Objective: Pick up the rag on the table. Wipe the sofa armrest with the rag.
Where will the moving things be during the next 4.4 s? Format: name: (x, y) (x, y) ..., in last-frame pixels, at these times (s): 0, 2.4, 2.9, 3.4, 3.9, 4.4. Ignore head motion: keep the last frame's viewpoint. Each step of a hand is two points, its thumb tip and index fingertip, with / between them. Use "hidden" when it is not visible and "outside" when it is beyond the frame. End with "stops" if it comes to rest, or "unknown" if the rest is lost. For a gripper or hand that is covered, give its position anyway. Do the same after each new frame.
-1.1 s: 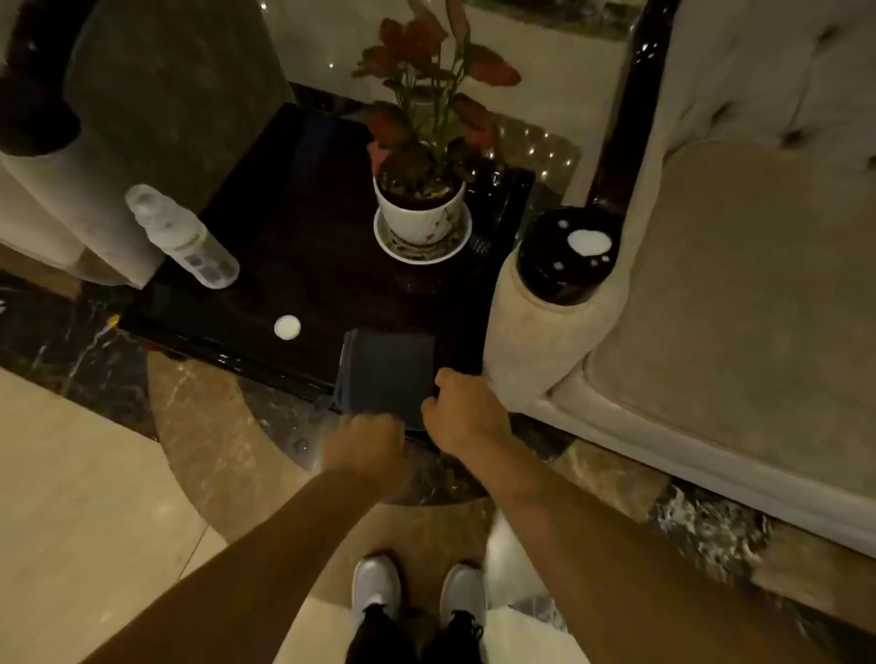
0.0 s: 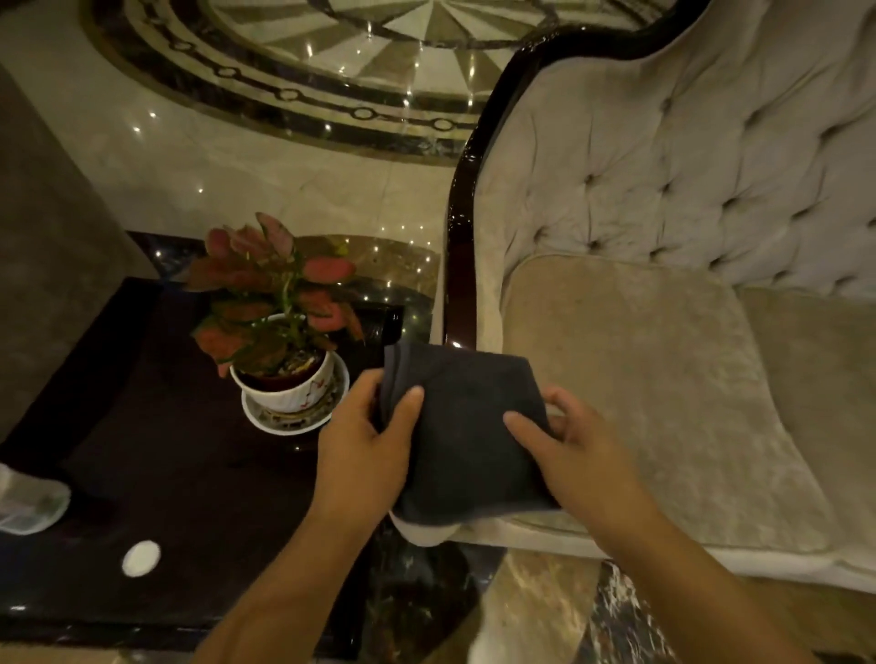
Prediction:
dark gray rag: (463, 431) (412, 408) (409, 401) (434, 291) (447, 198) (491, 125)
left hand: (421, 385)/(425, 371) (445, 478)/(403, 440) (462, 462)/(400, 391) (494, 368)/(444, 329) (480, 234)/(474, 228) (490, 150)/(466, 147)
right hand: (501, 416)/(506, 394) (395, 395)/(407, 358) (406, 420)/(402, 384) (432, 311)/(426, 307) (438, 207)/(427, 205) (467, 131)/(471, 134)

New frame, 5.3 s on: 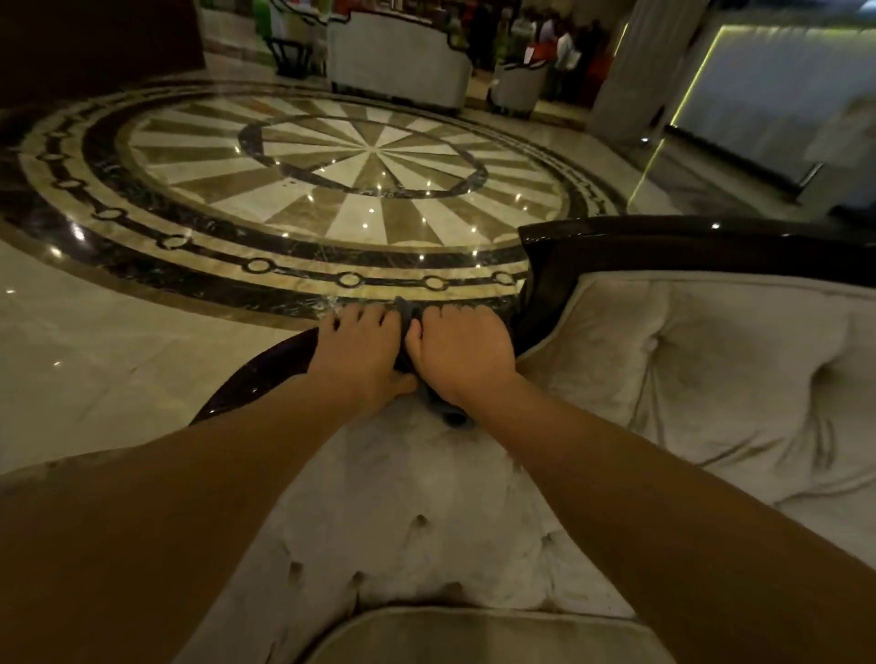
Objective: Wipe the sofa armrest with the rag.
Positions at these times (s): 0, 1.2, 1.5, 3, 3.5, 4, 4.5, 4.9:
dark gray rag: (427, 363) (617, 259) (604, 258) outside outside outside outside outside
left hand: (420, 376)/(397, 315) (442, 344)/(395, 330) (466, 334)/(393, 332) outside outside outside outside outside
right hand: (412, 317)/(437, 329) (600, 234)/(624, 227) (589, 230)/(624, 220) outside outside outside outside outside

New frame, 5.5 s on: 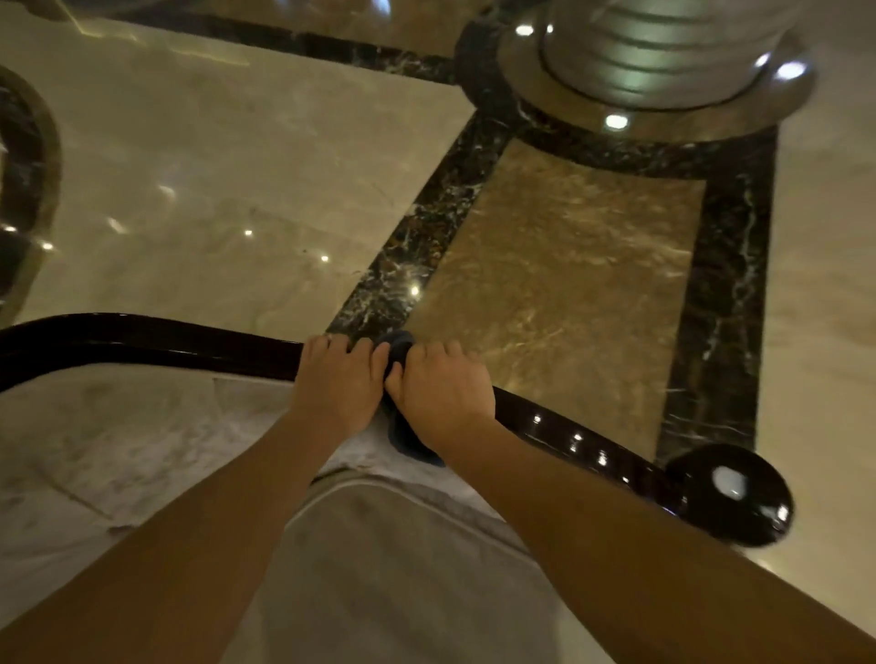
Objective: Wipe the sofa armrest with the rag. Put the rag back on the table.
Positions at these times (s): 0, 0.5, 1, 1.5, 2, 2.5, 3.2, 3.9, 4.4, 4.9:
dark gray rag: (408, 400) (568, 457) (700, 458) (741, 480) (741, 484) (744, 480) (724, 465) (735, 484) (772, 532) hidden
left hand: (380, 352)/(371, 346) (552, 404)/(500, 411) (595, 408)/(574, 406) (631, 397)/(618, 424) (640, 397)/(624, 423) (640, 393)/(612, 421) (643, 389)/(623, 413) (643, 393)/(620, 411) (688, 581)/(661, 565) unknown
right hand: (398, 360)/(420, 367) (570, 429)/(583, 438) (704, 484)/(714, 431) (650, 458)/(635, 437) (671, 485)/(654, 445) (771, 447)/(757, 443) (673, 445)/(669, 445) (666, 498)/(664, 443) (741, 463)/(761, 478) unknown

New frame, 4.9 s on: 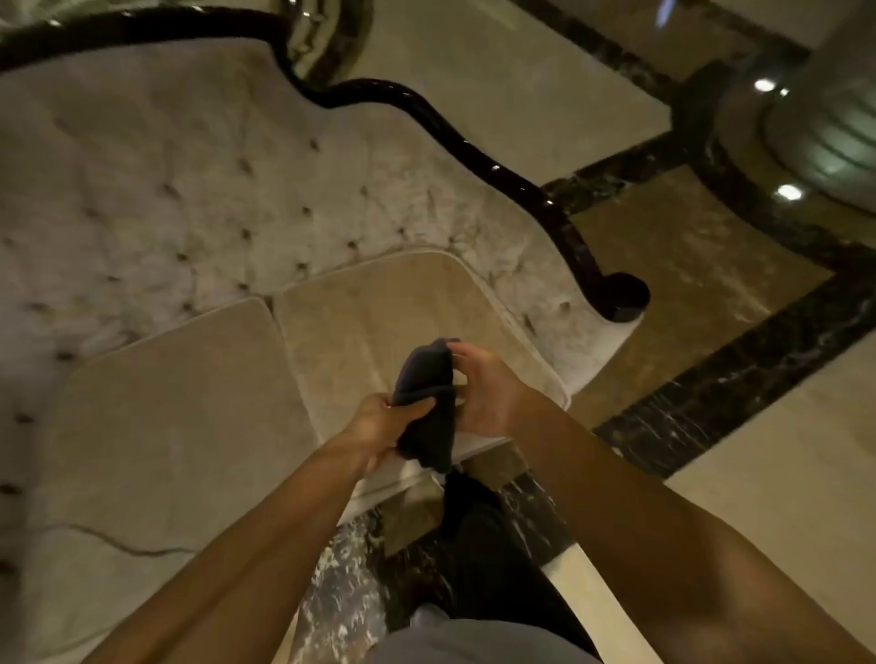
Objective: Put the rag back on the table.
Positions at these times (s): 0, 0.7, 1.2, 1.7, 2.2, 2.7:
dark gray rag: (427, 404) (142, 586) outside outside outside outside
left hand: (433, 402)/(423, 412) (69, 623)/(106, 607) outside outside outside outside
right hand: (440, 348)/(426, 364) (109, 537)/(142, 544) outside outside outside outside

